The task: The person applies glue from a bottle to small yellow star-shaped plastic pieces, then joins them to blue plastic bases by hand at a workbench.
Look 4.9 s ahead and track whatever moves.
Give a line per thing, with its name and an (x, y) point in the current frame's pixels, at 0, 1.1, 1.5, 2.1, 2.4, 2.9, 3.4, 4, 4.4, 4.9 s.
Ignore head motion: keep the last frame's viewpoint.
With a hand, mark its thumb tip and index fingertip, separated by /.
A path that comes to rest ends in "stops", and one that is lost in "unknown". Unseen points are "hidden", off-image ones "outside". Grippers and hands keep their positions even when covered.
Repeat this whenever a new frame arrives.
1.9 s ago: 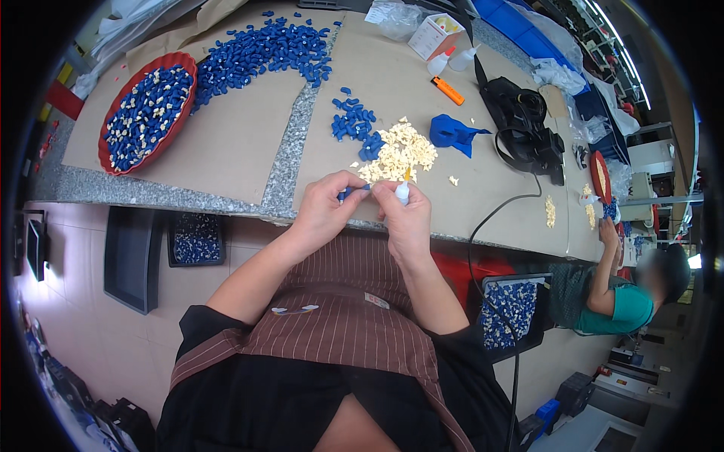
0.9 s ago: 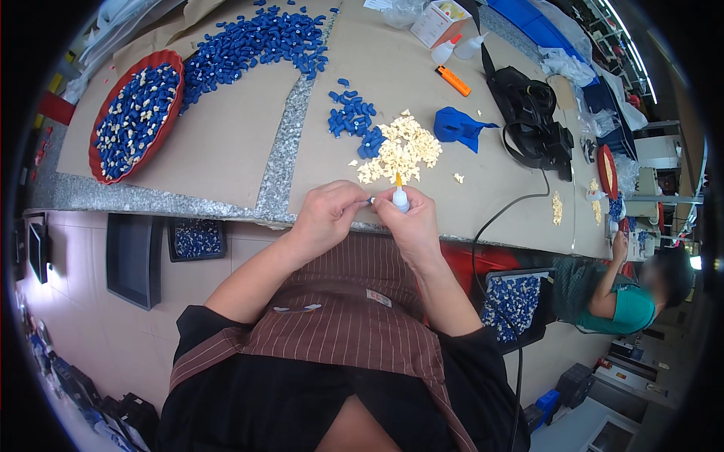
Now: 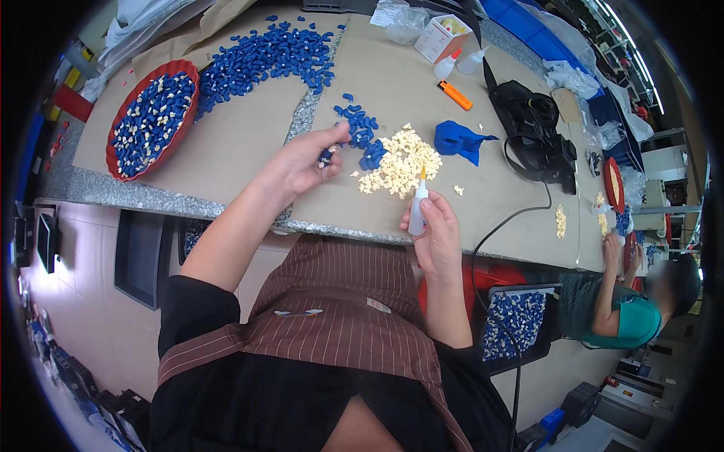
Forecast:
small glue bottle with yellow nozzle: (419, 210) (422, 199) (416, 206) (416, 206) (438, 195) (431, 202) (427, 208) (420, 211) (434, 205) (427, 213)
small blue plastic base: hidden (358, 186) (360, 189) (361, 188) (361, 189) (361, 190) (361, 189) (361, 195) (363, 195) (371, 199)
handful of blue plastic pieces: (325, 158) (335, 192) (338, 197) (338, 198) (338, 197) (337, 197) (332, 202) (330, 208) (333, 209) (341, 207)
left hand: (352, 129)/(342, 144) (356, 195)/(357, 183) (360, 198)/(362, 184) (360, 199)/(362, 185) (359, 198)/(362, 184) (359, 199)/(363, 187) (360, 200)/(362, 186) (359, 205)/(361, 191) (360, 206)/(362, 193) (368, 208)/(369, 196)
right hand: (428, 202)/(420, 195) (427, 199)/(425, 188) (423, 204)/(421, 195) (422, 205)/(422, 196) (441, 201)/(445, 192) (438, 202)/(439, 188) (435, 208)/(432, 194) (420, 214)/(423, 199) (428, 212)/(434, 193) (417, 208)/(418, 203)

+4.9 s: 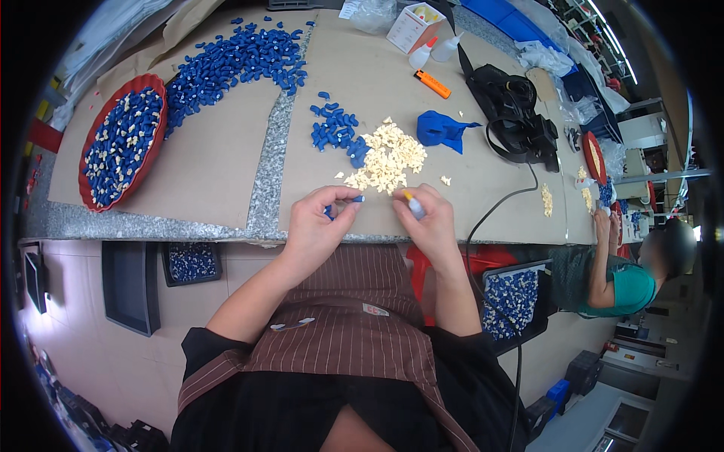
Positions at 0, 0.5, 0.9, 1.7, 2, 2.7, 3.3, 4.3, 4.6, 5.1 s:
small glue bottle with yellow nozzle: (415, 207) (412, 198) (400, 209) (402, 211) (400, 211) (396, 212) (415, 206) (416, 194) stops
small blue plastic base: (358, 199) (359, 201) (363, 204) (368, 208) (367, 210) (366, 210) hidden hidden hidden hidden
handful of blue plastic pieces: (328, 211) (332, 215) (335, 219) hidden hidden hidden (276, 165) (330, 194) (335, 199) (336, 202)
left hand: (356, 208)/(355, 196) (358, 211)/(358, 197) (359, 213)/(362, 202) (361, 215)/(362, 207) (361, 216)/(360, 210) (360, 215)/(361, 209) (301, 132)/(296, 145) (361, 192)/(358, 184) (359, 198)/(359, 188) (360, 201)/(359, 190)
right hand: (404, 203)/(406, 197) (393, 197)/(396, 191) (380, 205)/(381, 210) (381, 207)/(378, 210) (379, 211)/(376, 213) (377, 212)/(375, 212) (423, 198)/(412, 179) (434, 190)/(422, 184) (432, 196)/(423, 190) (426, 195)/(421, 190)

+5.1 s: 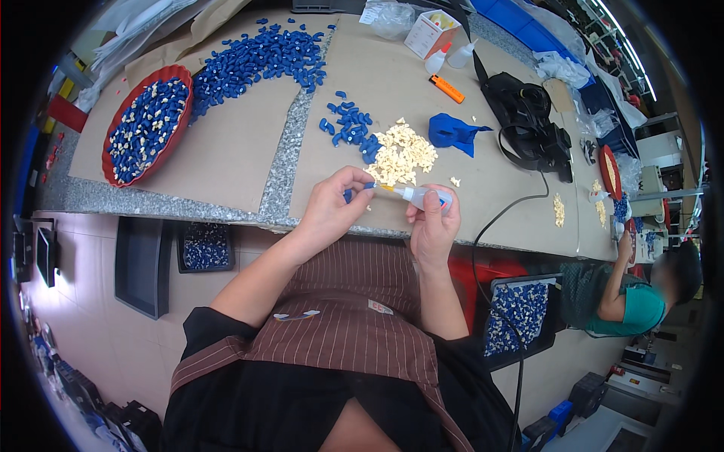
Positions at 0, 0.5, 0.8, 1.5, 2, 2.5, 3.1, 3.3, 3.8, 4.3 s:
small glue bottle with yellow nozzle: (423, 198) (424, 198) (451, 187) (427, 177) (433, 187) (421, 203) (418, 207) (419, 208) (413, 210) (420, 205)
small blue plastic base: (369, 185) (369, 185) (358, 170) (373, 194) (379, 195) (381, 199) (383, 204) (384, 207) (384, 211) hidden
handful of blue plastic pieces: (347, 195) (348, 196) (339, 196) (352, 202) (356, 202) (355, 206) (357, 212) (358, 215) (329, 189) (300, 164)
left hand: (370, 196)/(370, 186) (371, 196)/(370, 185) (359, 176)/(361, 175) (378, 204)/(376, 194) (381, 205)/(381, 196) (381, 207)/(379, 200) (379, 211)/(379, 204) (380, 215)/(381, 208) (380, 216)/(382, 211) (316, 146)/(317, 148)
right hand: (434, 193)/(430, 189) (436, 194)/(432, 189) (453, 189)/(453, 178) (415, 183)/(427, 182) (415, 190)/(418, 188) (398, 198)/(397, 194) (397, 204)/(394, 205) (396, 209)/(394, 210) (393, 210)/(392, 213) (424, 199)/(414, 190)

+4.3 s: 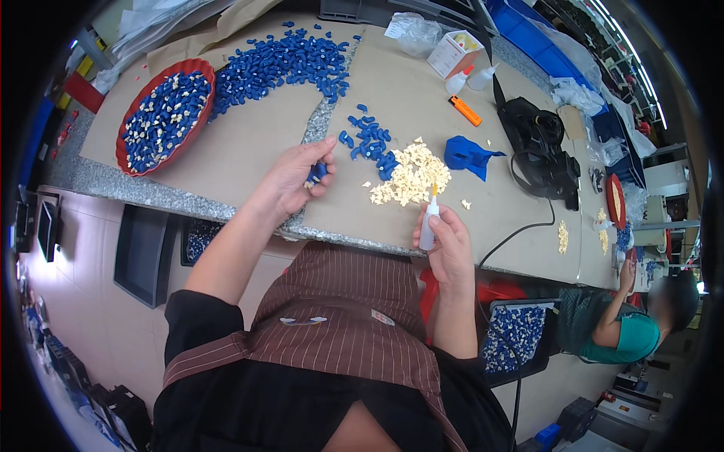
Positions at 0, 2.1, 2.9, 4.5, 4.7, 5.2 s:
small glue bottle with yellow nozzle: (430, 224) (429, 216) (454, 210) (460, 203) (431, 206) (421, 196)
small blue plastic base: hidden hidden (380, 199) (377, 184) (379, 198) (382, 192)
handful of blue plastic pieces: (317, 173) hidden (358, 203) (355, 192) (357, 203) (360, 196)
right hand: (434, 218)/(425, 209) (436, 214)/(436, 205) (452, 215)/(458, 202) (446, 207)/(457, 195) (422, 204)/(426, 198) (416, 201)/(420, 195)

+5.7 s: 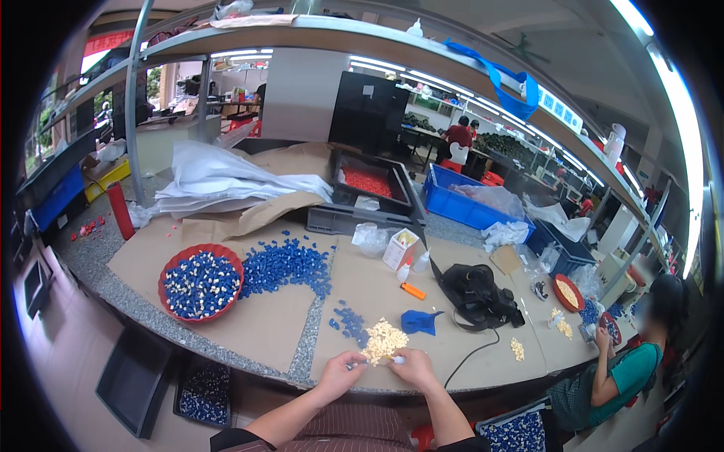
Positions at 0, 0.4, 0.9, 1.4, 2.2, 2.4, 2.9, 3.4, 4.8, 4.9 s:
left hand: (367, 367)/(367, 363) (368, 365)/(368, 360) (370, 373)/(369, 367) (369, 371)/(369, 366) (367, 374)/(371, 367) (367, 376)/(371, 370) (369, 373)/(369, 367) (371, 373)/(369, 371) (366, 338)/(364, 331) (365, 338)/(365, 332)
right hand: (390, 364)/(395, 358) (390, 356)/(392, 354) (385, 366)/(385, 362) (380, 365)/(380, 363) (380, 369)/(379, 370) stops

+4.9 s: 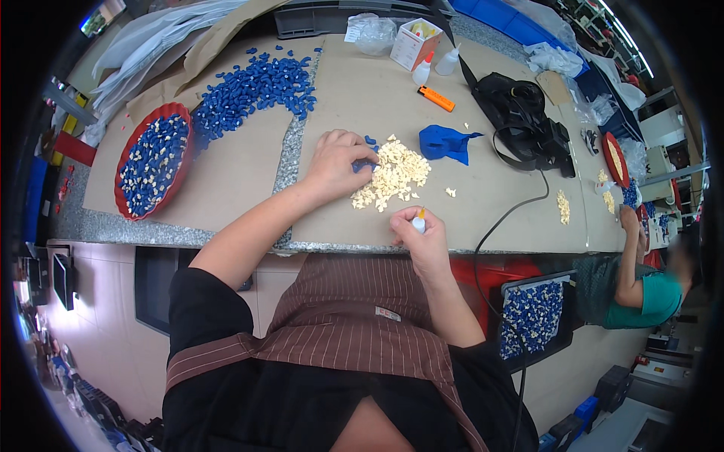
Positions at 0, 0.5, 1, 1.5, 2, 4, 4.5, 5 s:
small glue bottle with yellow nozzle: (419, 224) (422, 224) (426, 218) (412, 210) (437, 206) (427, 215) (428, 216) (445, 198)
small pile of blue plastic bases: (360, 162) (339, 184) (346, 186) (337, 177) stops
left hand: (371, 173)/(371, 165) (347, 174)/(350, 166) (362, 164)/(365, 158) (317, 208)/(312, 193) (309, 214)/(311, 207) unknown
right hand: (394, 221)/(395, 221) (398, 222)/(398, 221) (405, 213)/(404, 211) (414, 212)/(410, 199) (449, 206)/(442, 195) (437, 211)/(434, 204) (438, 212)/(436, 204) (437, 202)/(447, 189)

